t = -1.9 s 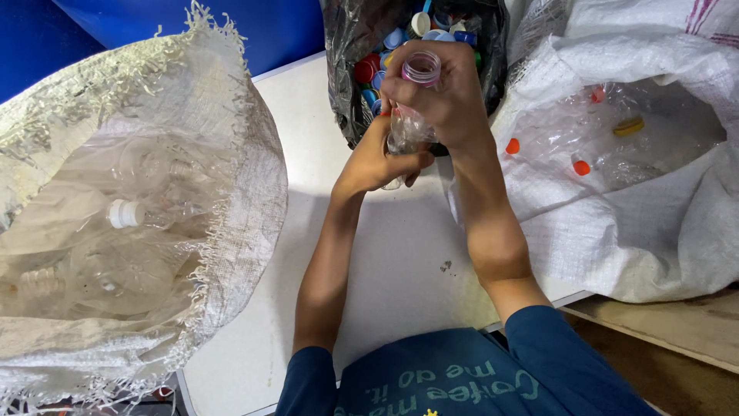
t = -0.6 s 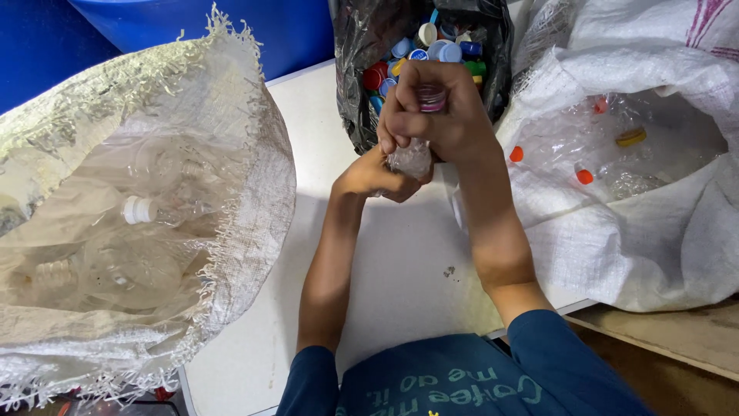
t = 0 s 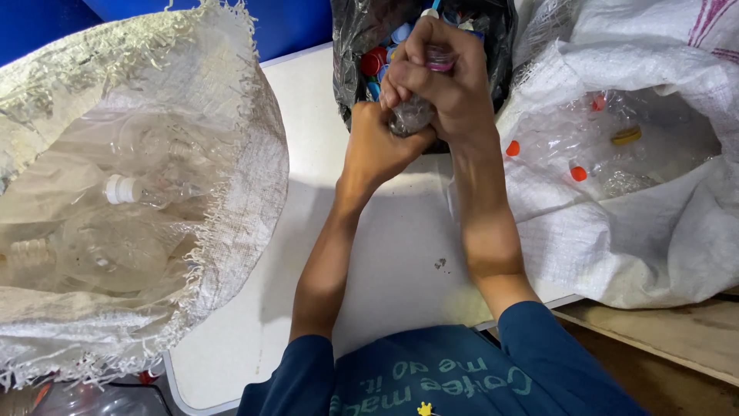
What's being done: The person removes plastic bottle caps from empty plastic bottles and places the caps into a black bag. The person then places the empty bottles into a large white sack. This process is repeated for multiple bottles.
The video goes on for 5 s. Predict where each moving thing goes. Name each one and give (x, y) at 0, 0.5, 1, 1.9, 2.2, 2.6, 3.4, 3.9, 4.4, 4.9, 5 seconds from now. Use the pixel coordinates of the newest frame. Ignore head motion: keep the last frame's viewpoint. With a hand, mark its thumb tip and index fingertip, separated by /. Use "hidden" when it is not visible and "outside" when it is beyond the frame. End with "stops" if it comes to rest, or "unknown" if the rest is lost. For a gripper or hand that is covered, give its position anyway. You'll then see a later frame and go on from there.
clear plastic bottle with pink neck ring: (416, 106) (402, 125) (287, 138) (231, 157) (223, 164) stops
clear plastic bottle with orange neck ring: (557, 136) (557, 136) (557, 136) (557, 136) (557, 136) (557, 136) (557, 136) (557, 136) (557, 136) (607, 141) (606, 134)
orange bottle cap: (513, 148) (513, 148) (513, 148) (513, 148) (513, 148) (513, 148) (513, 148) (523, 156) (531, 163) (563, 131) (563, 117)
left hand: (428, 127)/(413, 126) (402, 157)/(383, 146) (285, 162)/(230, 125) (277, 190)/(283, 169) (304, 201)/(293, 174) (283, 198)/(267, 171) (309, 151)/(286, 123) (522, 159)/(528, 139) (538, 172)/(543, 151) (569, 150)/(575, 122) (566, 141)/(565, 106)
right hand: (396, 70)/(421, 69) (376, 111)/(399, 102) (292, 185)/(281, 142) (190, 151)/(148, 133) (180, 97)/(142, 88) (183, 76)/(146, 77) (317, 114)/(299, 114) unknown

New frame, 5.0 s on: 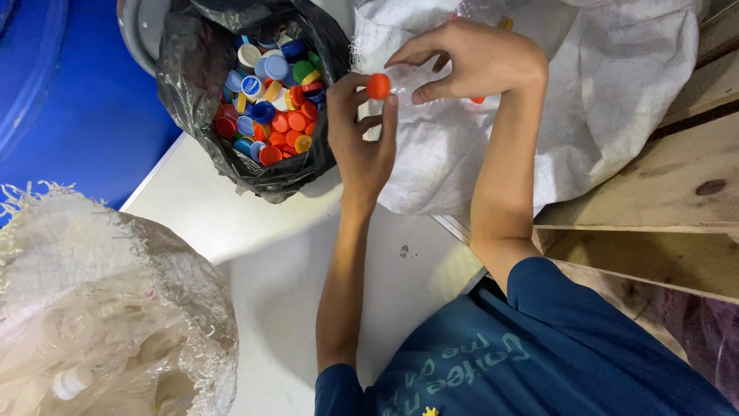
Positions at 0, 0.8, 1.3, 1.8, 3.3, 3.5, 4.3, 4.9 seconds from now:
clear plastic bottle with orange neck ring: (425, 76) (351, 142) (353, 117) (350, 105) (328, 165) (300, 184) (297, 236) (301, 241)
orange bottle cap: (379, 87) (349, 53) (362, 39) (361, 26) (355, 89) (328, 123) (268, 143) (284, 117)
left hand: (398, 105)/(370, 78) (336, 182)/(386, 150) (384, 143)/(373, 136) (381, 133)/(368, 123) (325, 187)/(335, 151) (320, 203)/(301, 149) (332, 230)/(334, 195) (301, 176)/(260, 146)
right hand: (427, 103)/(396, 68) (342, 101)/(303, 69) (327, 67)/(343, 66) (341, 35)/(349, 41) (365, 99)/(344, 80) (342, 133)/(316, 116) (281, 153)/(264, 130) (291, 122)/(287, 102)

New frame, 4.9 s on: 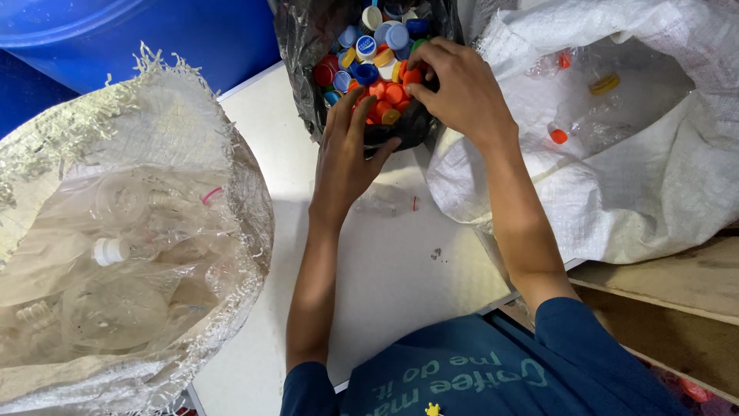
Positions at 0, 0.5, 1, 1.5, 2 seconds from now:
clear plastic bottle with orange neck ring: (369, 202) (365, 204) (366, 202) (375, 159) (399, 121)
left hand: (395, 142)/(373, 98) (379, 191)/(376, 169) (374, 213)/(375, 173) (351, 158)/(389, 122) (417, 165)/(401, 133)
right hand: (410, 87)/(416, 67) (434, 61)/(438, 44) (422, 88)/(421, 59) (392, 163)/(356, 123) (383, 117)/(396, 91)

